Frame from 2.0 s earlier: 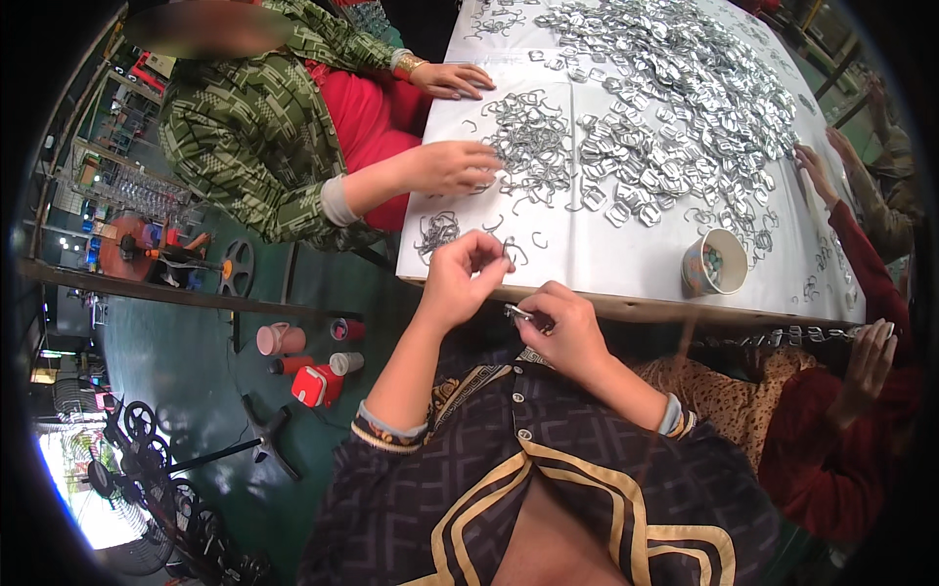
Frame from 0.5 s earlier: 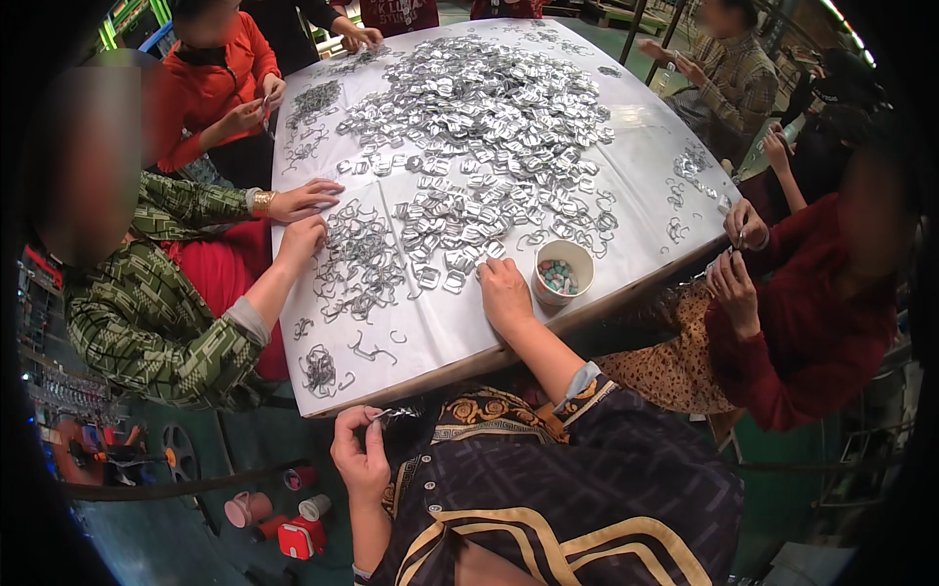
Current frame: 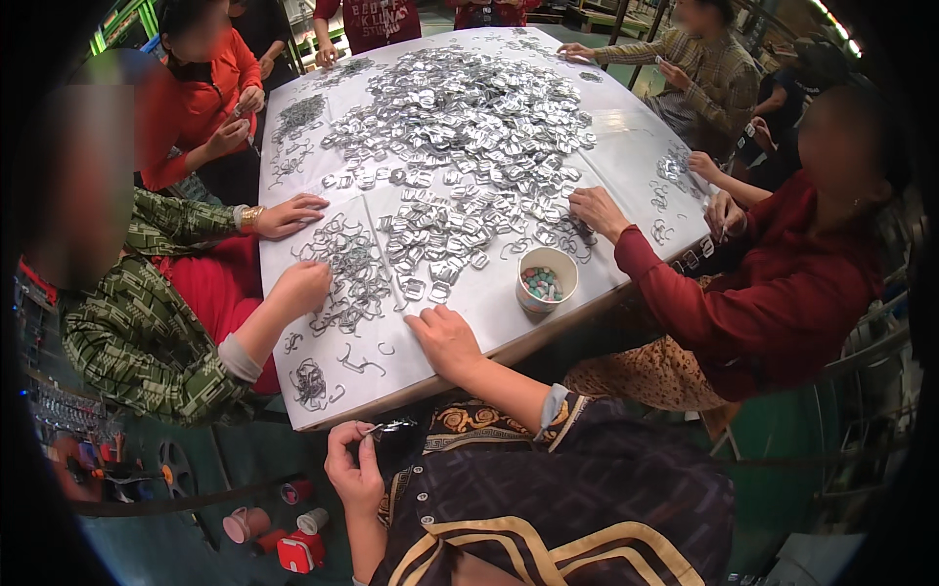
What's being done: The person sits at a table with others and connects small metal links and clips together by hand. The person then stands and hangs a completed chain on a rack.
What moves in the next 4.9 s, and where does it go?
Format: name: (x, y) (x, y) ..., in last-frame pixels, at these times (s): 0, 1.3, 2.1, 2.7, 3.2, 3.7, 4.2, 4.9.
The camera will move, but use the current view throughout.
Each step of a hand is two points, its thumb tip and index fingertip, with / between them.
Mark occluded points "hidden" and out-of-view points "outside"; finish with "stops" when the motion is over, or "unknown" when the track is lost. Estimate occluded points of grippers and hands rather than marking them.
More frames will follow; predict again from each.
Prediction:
chain of metal links and clips: (390, 428) (391, 423) (387, 420) (399, 434) (397, 436) (402, 439) (401, 451) (400, 457)
left hand: (364, 438)/(362, 434) (371, 433)/(368, 428) (386, 435)/(381, 428) (391, 315)/(391, 301) (381, 321)/(384, 318) (427, 318)/(423, 316) (416, 339)/(415, 339) (408, 353)/(406, 352)
right hand: (424, 333)/(413, 320) (385, 400)/(363, 371) (394, 415)/(367, 388) (403, 435)/(372, 420) (401, 441)/(368, 427) (402, 444)/(367, 430) (405, 455)/(373, 443) (403, 463)/(372, 454)

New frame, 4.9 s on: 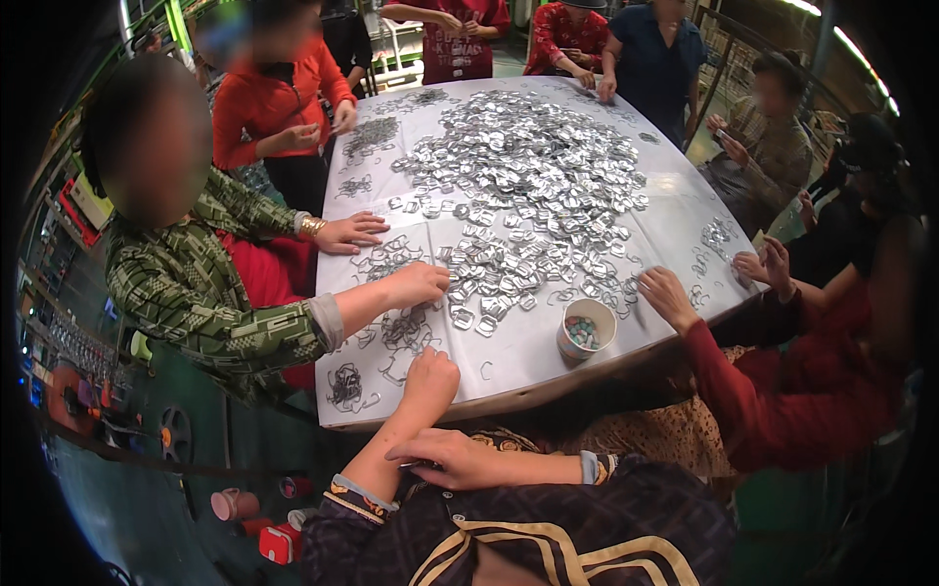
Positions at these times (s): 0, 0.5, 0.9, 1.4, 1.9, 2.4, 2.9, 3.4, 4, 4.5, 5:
chain of metal links and clips: (417, 464) (410, 464) (408, 460) (410, 455) (407, 429) (411, 428) (403, 429) (351, 443) (322, 461) (338, 468) (344, 456)
C-shaped wire clip: hidden hidden hidden (445, 355) (381, 403) (402, 420) (396, 425) hidden hidden hidden hidden
left hand: (442, 376)/(441, 375) (433, 369)/(435, 370) (444, 370)/(442, 370) (438, 367)/(436, 366) (384, 418)/(380, 416) (400, 432)/(393, 427) (397, 432)/(387, 430) (333, 440)/(323, 438) (298, 454)/(289, 452) (298, 465)/(288, 462) (315, 462)/(307, 461)
right hand: (418, 472)/(391, 455) (418, 470)/(390, 454) (414, 469)/(385, 452) (416, 462)/(390, 442) (416, 432)/(402, 406) (414, 430)/(404, 398) (408, 438)/(397, 406) outside outside outside (485, 339)/(493, 316)

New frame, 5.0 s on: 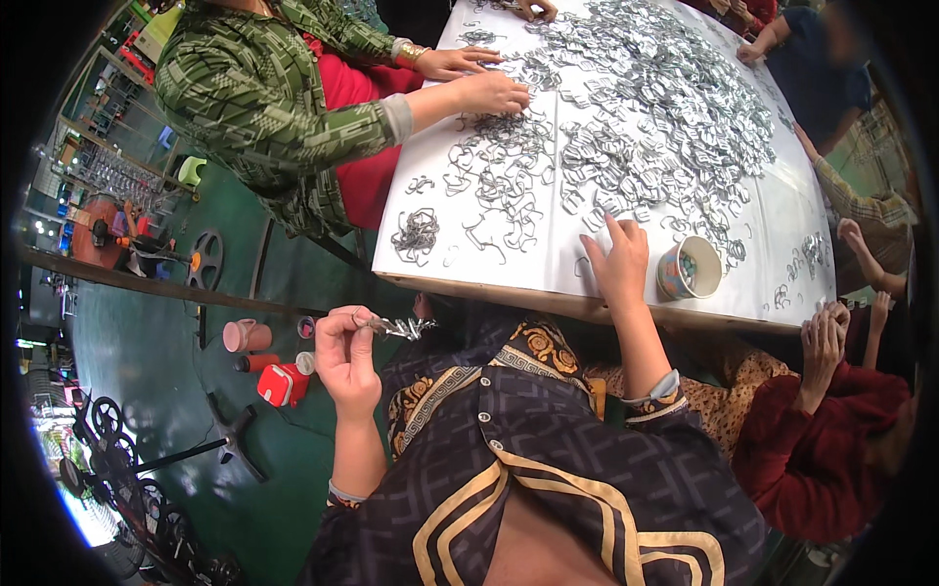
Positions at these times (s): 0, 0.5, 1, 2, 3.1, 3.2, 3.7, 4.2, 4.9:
chain of metal links and clips: (403, 328) (418, 325) (456, 324) (453, 348) (466, 331) (461, 326) (463, 325) (463, 332) (480, 325)
flat silver metal link: hidden (600, 222) (466, 301) hidden hidden hidden hidden hidden hidden
flat silver metal link: hidden hidden hidden (573, 204) (573, 204) (573, 204) (573, 204) (571, 195) (479, 306)
C-shaped wire clip: hidden hidden hidden (500, 256) (452, 301) (444, 321) hidden hidden hidden
left hand: (366, 328)/(358, 326) (387, 325)/(380, 320) (443, 325)/(440, 319) (498, 250)/(497, 246) (446, 307)/(440, 299) (444, 332)/(437, 323) (442, 330)/(439, 325) (447, 336)/(439, 332) (472, 333)/(469, 324)
right hand: (587, 239)/(604, 219) (600, 224)/(601, 224) (480, 311)/(481, 305) (464, 357)/(466, 348) (478, 340)/(479, 332) (477, 336)/(478, 328) (489, 313)/(489, 303) (572, 209)/(578, 196) (489, 319)/(497, 314)

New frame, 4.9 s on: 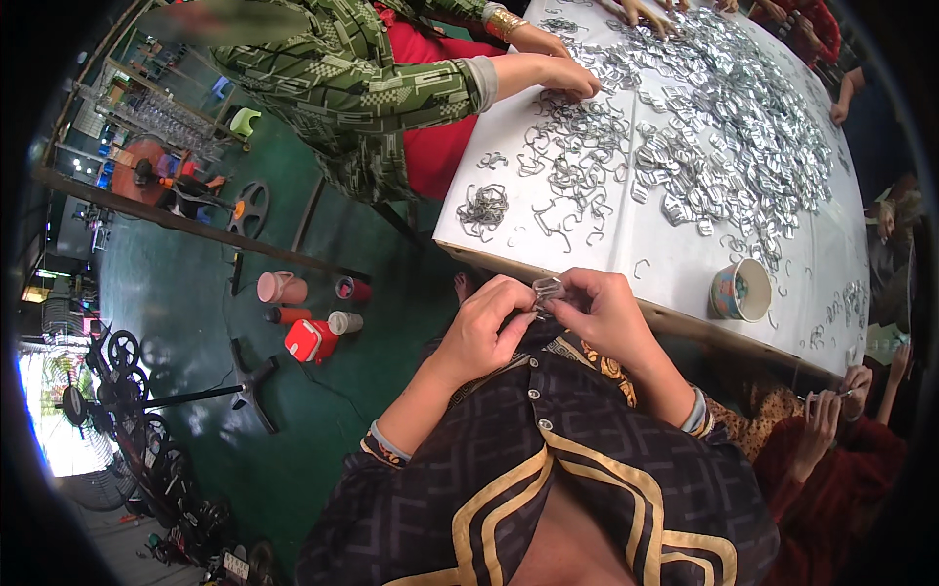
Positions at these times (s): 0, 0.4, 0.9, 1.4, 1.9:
chain of metal links and clips: (540, 309) (536, 309) (547, 311) (533, 315) (524, 328)
left hand: (530, 315)/(531, 306) (519, 319)/(524, 310) (570, 234)/(587, 226) (578, 210)/(583, 209) (582, 213)/(581, 212)
right hand: (549, 304)/(557, 301) (548, 310)/(554, 303) (554, 323)/(561, 311) (538, 331)/(548, 319) (529, 341)/(533, 325)

